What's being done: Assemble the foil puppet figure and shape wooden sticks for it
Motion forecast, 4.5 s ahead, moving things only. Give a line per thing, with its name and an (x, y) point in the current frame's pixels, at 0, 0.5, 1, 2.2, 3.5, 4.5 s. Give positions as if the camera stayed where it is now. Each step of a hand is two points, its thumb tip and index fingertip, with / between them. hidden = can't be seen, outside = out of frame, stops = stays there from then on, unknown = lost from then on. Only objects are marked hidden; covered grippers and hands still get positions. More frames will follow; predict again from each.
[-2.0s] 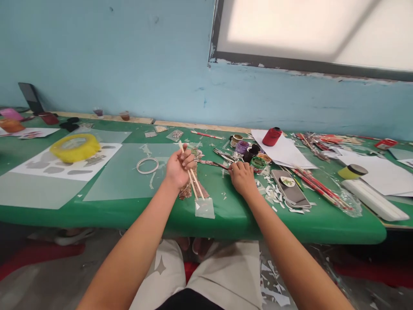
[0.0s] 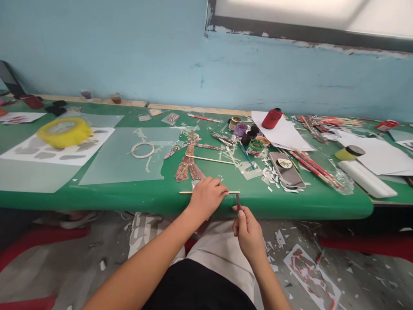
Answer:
slim craft knife: (239, 205) (251, 192) (239, 183) (239, 184) (238, 199) (240, 196)
left hand: (226, 193)/(225, 195) (227, 186)/(225, 186) (226, 181)/(225, 181) (228, 181)/(225, 181) (229, 188)/(225, 191) (228, 188)/(225, 191)
right hand: (240, 210)/(232, 211) (249, 197)/(246, 200) (241, 186)/(241, 186) (241, 187)/(243, 190) (237, 202)/(236, 216) (238, 199)/(237, 213)

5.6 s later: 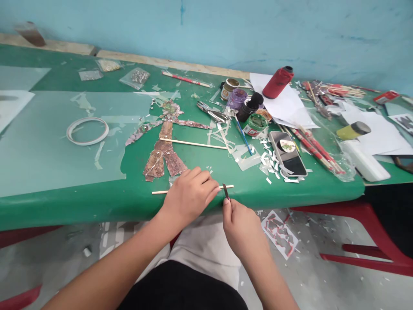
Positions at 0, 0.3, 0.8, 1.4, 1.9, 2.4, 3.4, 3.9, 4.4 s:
slim craft knife: (228, 197) (226, 194) (225, 198) (222, 198) (223, 202) stops

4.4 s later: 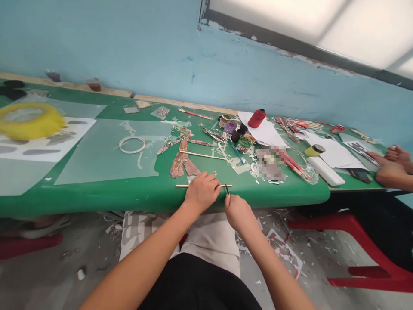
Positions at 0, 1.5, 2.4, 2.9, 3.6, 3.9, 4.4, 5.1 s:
wooden stick: (204, 186) (186, 181) (181, 196) (183, 197) (184, 188) (194, 172) stops
slim craft knife: (228, 193) (237, 166) (237, 166) (237, 166) (237, 166) (228, 167) (230, 175) (222, 172)
left hand: (219, 186)/(217, 188) (208, 183)/(206, 183) (203, 201)/(211, 197) (211, 201)/(214, 201) (205, 189)/(204, 191) (209, 171)/(207, 172) stops
right hand: (227, 195)/(226, 205) (228, 180)/(223, 174) (225, 199)/(230, 210) (226, 199)/(233, 212) (220, 186)/(227, 194) (232, 172)/(235, 174) (231, 180)/(229, 174) (224, 178)/(223, 178)

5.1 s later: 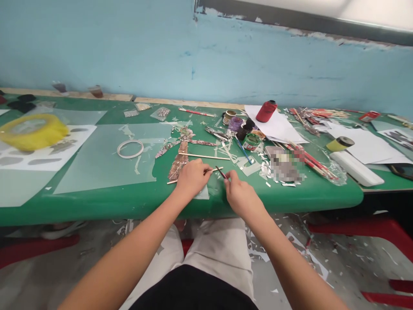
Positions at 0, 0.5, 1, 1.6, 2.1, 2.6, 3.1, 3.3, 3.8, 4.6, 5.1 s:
slim craft knife: (224, 176) (223, 175) (221, 174) (218, 174) (220, 181) (217, 176) (221, 184) (220, 180) (235, 168) (218, 160) (215, 159)
left hand: (210, 170)/(211, 172) (210, 170)/(211, 171) (210, 170)/(211, 172) (210, 171)/(209, 173) (210, 174)/(208, 176) (209, 174)/(207, 177) (212, 178)/(209, 180) (213, 178)/(209, 180) (209, 170)/(207, 172) (206, 162)/(204, 165) (205, 162)/(204, 166)
right hand: (228, 181)/(227, 181) (228, 181)/(227, 184) (229, 182)/(227, 184) (227, 184)/(224, 186) (227, 187)/(224, 189) (226, 186)/(224, 188) (228, 190)/(225, 192) (228, 189)/(225, 192) (236, 175)/(234, 172) (221, 165)/(221, 168) (218, 165)/(219, 168)

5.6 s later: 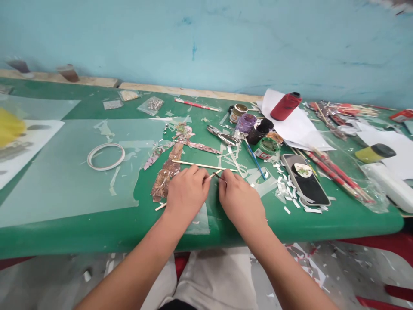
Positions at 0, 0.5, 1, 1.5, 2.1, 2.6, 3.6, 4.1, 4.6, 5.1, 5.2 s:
slim craft knife: (219, 177) (230, 179) (234, 178) (227, 184) (225, 183) (225, 183) (220, 178) (221, 182) (219, 182) (220, 184) (217, 180)
right hand: (223, 181)/(222, 183) (235, 186)/(230, 183) (239, 187)/(233, 184) (235, 194)/(227, 184) (234, 195)/(226, 181) (234, 195)/(226, 181) (230, 193)/(224, 180) (230, 197)/(223, 182) (229, 197)/(222, 182) stops

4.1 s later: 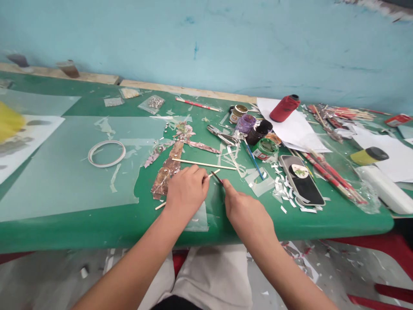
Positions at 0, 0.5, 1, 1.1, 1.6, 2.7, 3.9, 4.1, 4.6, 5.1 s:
wooden stick: (188, 189) (188, 189) (189, 191) (187, 188) (188, 191) (188, 189) (177, 189) (174, 192) (172, 200) (168, 202)
slim craft knife: (220, 181) (218, 180) (220, 182) (217, 179) (219, 180) (216, 177) (241, 174) stops
left hand: (205, 177)/(204, 181) (204, 177)/(203, 183) (203, 177)/(203, 183) (203, 177)/(202, 182) (203, 177)/(203, 183) (204, 176)/(203, 183) (206, 193)/(210, 194) (200, 195)/(210, 193) (201, 197)/(210, 192) (195, 195)/(204, 190)
right hand: (229, 196)/(222, 181) (228, 196)/(222, 181) (227, 194)/(222, 180) (227, 193)/(222, 179) (227, 191)/(222, 178) (226, 191)/(220, 177) (223, 192)/(233, 199) (220, 194)/(230, 201) (218, 195)/(228, 203) (212, 193)/(222, 199)

